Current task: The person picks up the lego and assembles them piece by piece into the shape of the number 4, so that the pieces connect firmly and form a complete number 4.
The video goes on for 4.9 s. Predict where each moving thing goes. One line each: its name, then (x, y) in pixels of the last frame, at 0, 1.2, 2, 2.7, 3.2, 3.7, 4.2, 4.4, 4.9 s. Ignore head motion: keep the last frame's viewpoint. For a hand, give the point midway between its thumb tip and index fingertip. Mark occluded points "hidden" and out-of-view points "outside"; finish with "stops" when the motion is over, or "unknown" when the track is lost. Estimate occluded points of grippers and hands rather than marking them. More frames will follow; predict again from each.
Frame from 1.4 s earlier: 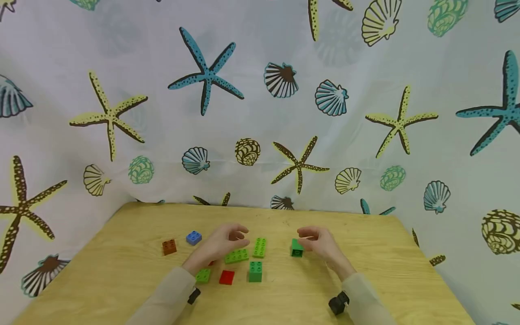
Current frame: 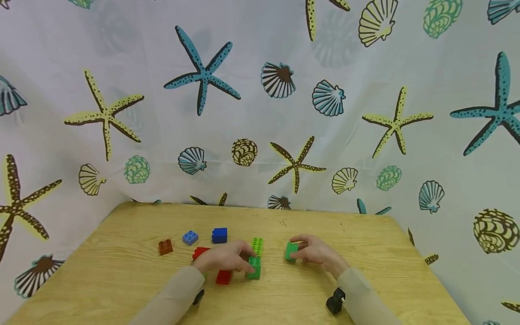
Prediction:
dark green square lego brick: (292, 252) (285, 257) stops
dark green square lego brick: (254, 268) (274, 240) (286, 247) stops
left hand: (245, 255) (262, 232) (273, 241) (273, 241) (270, 244) (252, 230) (249, 236) (249, 239) (248, 241)

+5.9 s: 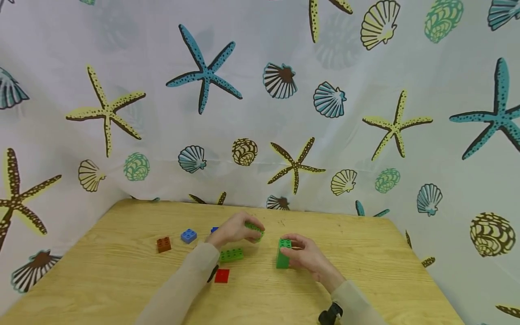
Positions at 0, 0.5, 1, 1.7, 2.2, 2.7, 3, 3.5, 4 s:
long lime green lego plate: (253, 228) (260, 223) (269, 231) (280, 242) stops
left hand: (249, 226) (256, 219) (263, 225) (273, 234) (272, 231) (271, 233) (271, 232) (256, 232) (244, 229)

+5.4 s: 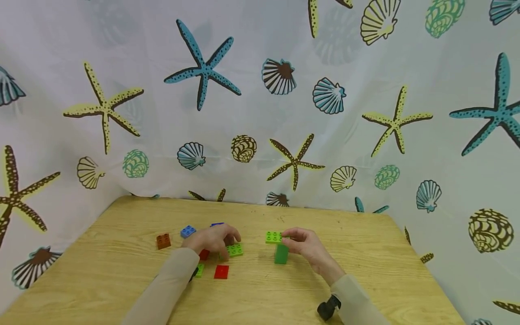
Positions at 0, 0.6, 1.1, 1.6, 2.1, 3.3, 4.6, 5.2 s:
long lime green lego plate: (234, 250) (235, 251) (240, 240) (245, 233) (248, 225) (266, 234) (270, 238) (267, 239)
left hand: (224, 241) (226, 241) (232, 234) (238, 225) (243, 218) (260, 223) stops

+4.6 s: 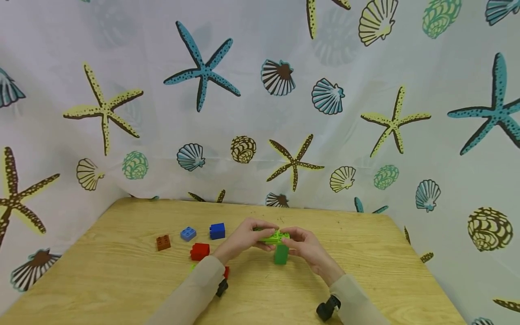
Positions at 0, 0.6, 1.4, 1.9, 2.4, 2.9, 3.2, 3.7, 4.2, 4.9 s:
flat red square lego tile: (227, 272) (227, 272) (227, 272) (227, 272) (227, 272) (227, 272) (223, 273) (225, 269) (238, 253) (253, 242)
left hand: (262, 222) (261, 223) (243, 218) (233, 231) (220, 245) (218, 258) (217, 263) (218, 261) (232, 244) (246, 231)

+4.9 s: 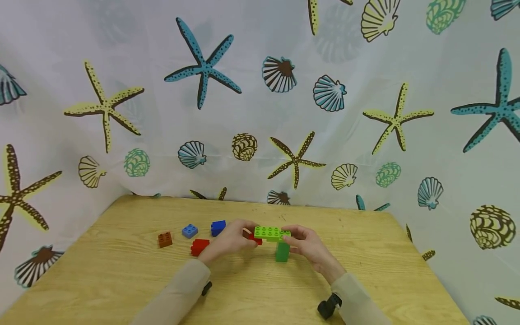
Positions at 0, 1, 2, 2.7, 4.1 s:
left hand: (247, 228) (251, 222) (240, 218) (216, 231) (196, 257)

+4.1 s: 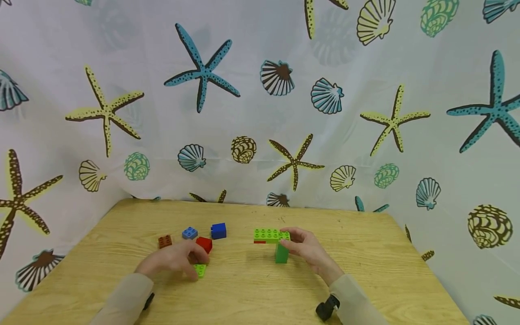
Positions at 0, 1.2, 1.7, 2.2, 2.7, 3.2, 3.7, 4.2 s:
small lime green square lego plate: (199, 270) (211, 248) (226, 237) (242, 230) (252, 225) (263, 223) (277, 228) (283, 232)
left hand: (196, 259) (208, 240) (221, 228) (233, 222) (243, 219) (253, 217) (265, 220) (271, 225)

